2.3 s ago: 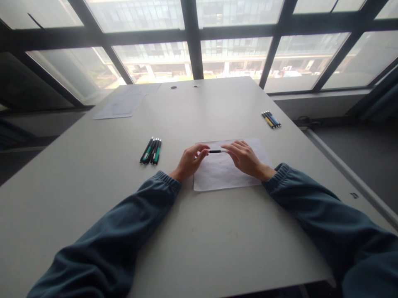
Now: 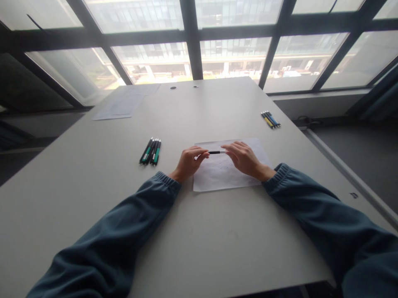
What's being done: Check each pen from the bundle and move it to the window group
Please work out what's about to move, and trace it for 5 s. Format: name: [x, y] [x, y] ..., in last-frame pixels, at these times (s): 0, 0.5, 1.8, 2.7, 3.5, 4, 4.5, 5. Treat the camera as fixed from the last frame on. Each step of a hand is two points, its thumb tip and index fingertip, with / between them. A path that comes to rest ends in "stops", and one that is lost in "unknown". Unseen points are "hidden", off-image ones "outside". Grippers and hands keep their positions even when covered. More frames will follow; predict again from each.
white pen with black grip: [222, 152] [219, 149] [244, 153] [246, 143] [236, 154] stops
left hand: [210, 153]/[210, 156] [204, 147]/[205, 152] [208, 160]/[212, 153] [208, 159]/[212, 153] [209, 159]/[213, 152] [209, 159]/[212, 152] [209, 159]/[212, 153] [210, 154]/[212, 148]
right hand: [227, 153]/[220, 149] [225, 151]/[226, 147] [248, 131]/[240, 136] [235, 139]/[233, 140] [220, 160]/[228, 162] [221, 162]/[228, 163] [221, 157]/[229, 161] [227, 151]/[223, 151]

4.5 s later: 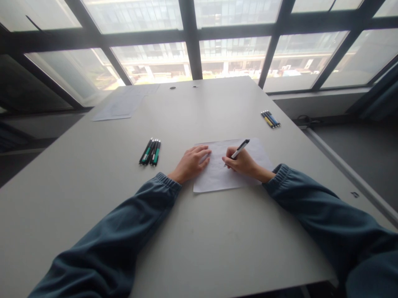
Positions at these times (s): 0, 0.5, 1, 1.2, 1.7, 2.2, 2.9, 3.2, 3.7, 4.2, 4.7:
white pen with black grip: [237, 152] [235, 153] [224, 149] [222, 147] [221, 146] [218, 146] [213, 145] [212, 146] [240, 123] [265, 126] [265, 124]
left hand: [209, 159]/[213, 153] [210, 154]/[212, 147] [211, 154]/[208, 154] [209, 152]/[206, 152] [207, 152]/[205, 152] [204, 147]/[203, 146] [197, 144]/[197, 142] [197, 144]/[196, 142] [196, 143]/[193, 136] [195, 145]/[195, 137] [197, 146]/[198, 138]
right hand: [222, 157]/[229, 161] [227, 151]/[223, 151] [241, 135]/[227, 145] [239, 137]/[226, 143] [241, 133]/[226, 143] [232, 143]/[226, 140] [228, 148]/[225, 147] [229, 149]/[227, 151] [253, 130]/[251, 130] [273, 131]/[271, 133] [271, 131]/[269, 132]

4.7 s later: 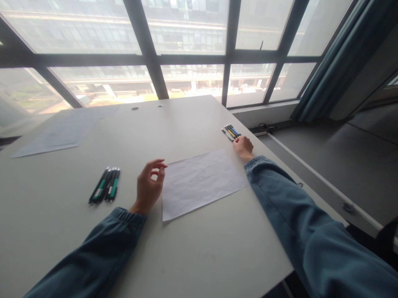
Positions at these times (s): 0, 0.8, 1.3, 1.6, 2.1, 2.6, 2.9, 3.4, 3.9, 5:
left hand: [164, 169]/[164, 160] [165, 170]/[169, 168] [167, 171]/[171, 169] [168, 172]/[173, 171] [169, 172]/[173, 172] [169, 172]/[174, 172] [168, 173]/[174, 172] [169, 176]/[174, 174] [170, 176]/[175, 174] [172, 177]/[177, 175]
right hand: [236, 142]/[235, 143] [235, 141]/[235, 141] [235, 140]/[235, 141] [233, 140]/[235, 142] [234, 140]/[235, 142] [234, 140]/[235, 142] [231, 140]/[232, 142] [205, 153]/[200, 153] [202, 168]/[196, 170] [202, 171]/[196, 173]

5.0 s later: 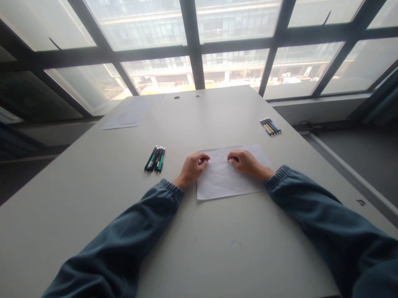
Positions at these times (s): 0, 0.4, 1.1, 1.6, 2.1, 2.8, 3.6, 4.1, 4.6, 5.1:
black pen: [150, 159] [150, 159] [150, 159] [151, 160] [150, 151] [213, 155] [222, 155] stops
left hand: [206, 161]/[210, 160] [205, 160]/[210, 160] [153, 148]/[153, 146] [155, 155]/[154, 153] [157, 148]/[154, 144] [211, 155]/[206, 153] [209, 160]/[210, 158] stops
right hand: [234, 160]/[228, 162] [233, 160]/[228, 162] [233, 161]/[229, 162] [233, 161]/[229, 162] [233, 161]/[229, 162] [229, 154]/[224, 154] [236, 150]/[233, 153] [236, 149]/[234, 152] [236, 148]/[235, 153] [234, 152]/[234, 153]

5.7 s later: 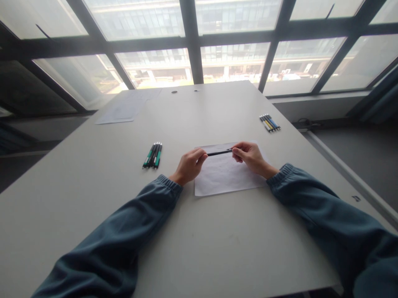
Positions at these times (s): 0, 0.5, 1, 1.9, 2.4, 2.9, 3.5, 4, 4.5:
left hand: [207, 155]/[205, 161] [206, 154]/[204, 162] [203, 151]/[201, 162] [206, 152]/[206, 151] [207, 152]/[206, 151] [207, 152]/[206, 151] [207, 152]/[206, 152] [207, 152]/[207, 153] [208, 152]/[207, 155]

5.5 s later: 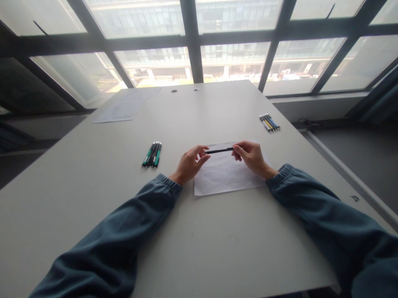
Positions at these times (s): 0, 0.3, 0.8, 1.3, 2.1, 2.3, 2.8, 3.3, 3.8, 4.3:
left hand: [210, 156]/[209, 150] [211, 157]/[208, 152] [209, 155]/[207, 159] [207, 153]/[201, 163] [202, 147]/[201, 153] [201, 147]/[200, 158] [205, 150]/[205, 147] [208, 152]/[208, 152] [208, 152]/[207, 152] [206, 151]/[208, 148]

